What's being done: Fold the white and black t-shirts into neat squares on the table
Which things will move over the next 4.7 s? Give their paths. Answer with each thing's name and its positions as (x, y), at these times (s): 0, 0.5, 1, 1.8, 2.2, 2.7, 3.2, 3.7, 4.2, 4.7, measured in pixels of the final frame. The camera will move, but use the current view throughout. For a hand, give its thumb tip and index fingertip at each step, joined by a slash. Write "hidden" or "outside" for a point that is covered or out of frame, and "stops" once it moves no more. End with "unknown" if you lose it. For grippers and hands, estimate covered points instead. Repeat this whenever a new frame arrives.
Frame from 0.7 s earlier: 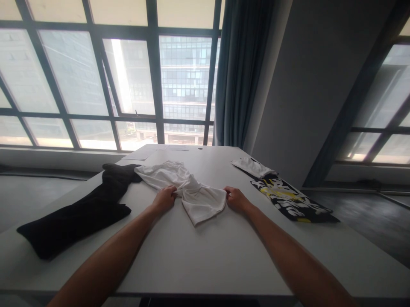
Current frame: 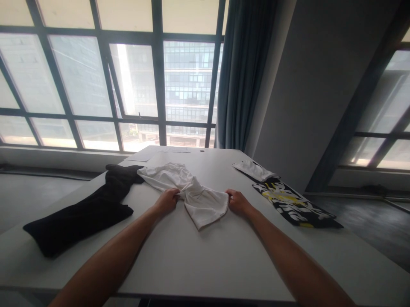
white t-shirt: (190, 189) (199, 190) (199, 191) (195, 189) (201, 187) (195, 195) (204, 195) (207, 200) (197, 214) (184, 177)
left hand: (178, 196)/(181, 198) (191, 204)/(194, 203) (154, 193)/(160, 184) (161, 197)/(157, 195) (190, 195)/(187, 198) (176, 195)/(173, 177) (169, 180)/(167, 179) (164, 201)/(168, 190) (137, 194)/(140, 190) unknown
right hand: (228, 198)/(223, 198) (241, 190)/(236, 188) (236, 187)/(236, 183) (235, 192)/(236, 186) (202, 192)/(203, 199) (193, 185)/(192, 185) (213, 178)/(212, 175) (249, 176)/(245, 175) (280, 199)/(269, 194) (216, 155)/(219, 148)

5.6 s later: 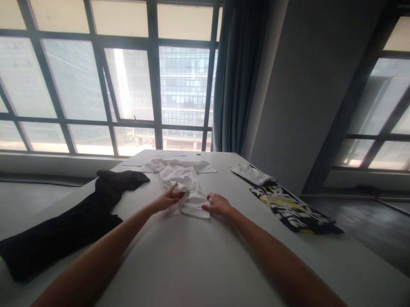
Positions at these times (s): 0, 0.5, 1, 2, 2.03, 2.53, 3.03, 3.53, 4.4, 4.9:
white t-shirt: (183, 182) (184, 185) (192, 205) (195, 206) (195, 206) (195, 214) (197, 228) (192, 209) (183, 208) (181, 205)
left hand: (181, 200)/(180, 185) (161, 209)/(167, 205) (125, 231)/(128, 228) (170, 252)/(167, 246) (170, 249)/(167, 246) (174, 232)/(172, 224) (167, 246)/(165, 233) (178, 178)/(179, 173) (153, 173)/(146, 175) unknown
right hand: (202, 207)/(206, 201) (222, 210)/(219, 206) (253, 227)/(258, 223) (233, 240)/(230, 230) (234, 244)/(229, 232) (224, 217)/(225, 210) (228, 219)/(229, 209) (202, 182)/(203, 178) (206, 174)/(208, 173) (207, 173)/(208, 173)

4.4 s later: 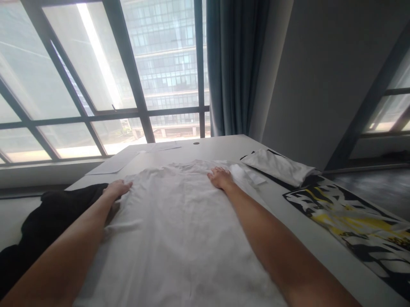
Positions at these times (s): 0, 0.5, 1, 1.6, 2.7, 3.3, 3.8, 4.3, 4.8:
white t-shirt: (179, 229) (176, 227) (181, 228) (190, 229) (186, 228) (188, 228) (186, 228) (185, 228) (187, 231)

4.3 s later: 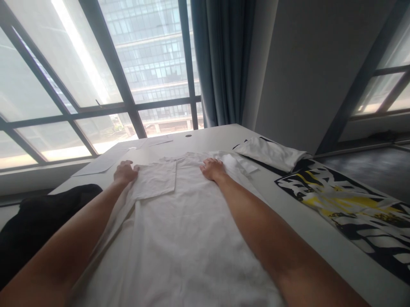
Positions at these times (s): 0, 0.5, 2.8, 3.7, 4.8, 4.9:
left hand: (140, 167)/(134, 164) (149, 184)/(146, 176) (145, 189)/(148, 183) (164, 196)/(166, 192) (175, 189)/(175, 179) (176, 187)/(175, 177)

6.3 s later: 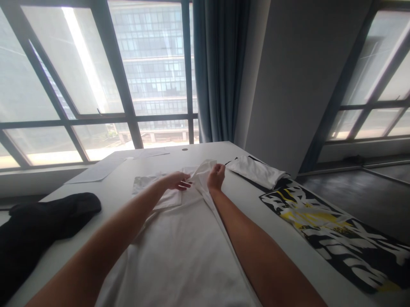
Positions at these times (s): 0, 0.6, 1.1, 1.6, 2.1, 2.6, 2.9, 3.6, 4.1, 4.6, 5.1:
white t-shirt: (178, 227) (172, 227) (175, 230) (176, 229) (176, 228) (178, 230) (172, 231) (168, 244) (171, 240) (181, 218) (181, 219)
left hand: (190, 175)/(190, 180) (160, 172)/(159, 173) (153, 183)/(153, 186) (151, 184)/(153, 184) (155, 179)/(152, 179) (155, 187)/(161, 184) (159, 182)/(160, 186) (150, 193)/(155, 188) (162, 207)/(162, 197) (174, 181)/(173, 176) (152, 206)/(143, 201)
right hand: (218, 165)/(214, 166) (162, 205)/(163, 197) (194, 186)/(197, 184) (199, 185)/(201, 185) (194, 178)/(195, 174) (196, 170)/(198, 170) (184, 186)/(187, 185) (179, 207)/(179, 206) (176, 213)/(175, 203) (186, 184)/(186, 179) (210, 209)/(216, 196)

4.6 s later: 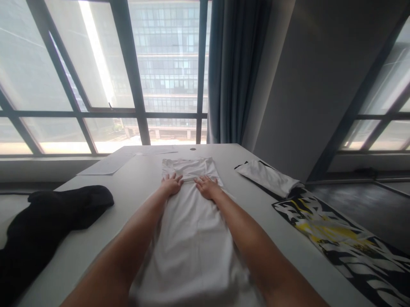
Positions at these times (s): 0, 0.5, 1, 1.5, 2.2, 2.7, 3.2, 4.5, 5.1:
white t-shirt: (189, 217) (191, 219) (189, 232) (197, 248) (203, 250) (202, 254) (199, 251) (197, 246) (194, 238)
left hand: (184, 180)/(182, 175) (163, 204)/(154, 198) unknown
right hand: (196, 184)/(195, 179) (221, 212)/(227, 199) (257, 243)/(257, 225) (246, 271)/(253, 249) (248, 263)/(251, 252) (240, 247)/(237, 245) (238, 292)/(238, 287) (227, 282)/(230, 277) (228, 283)/(229, 277)

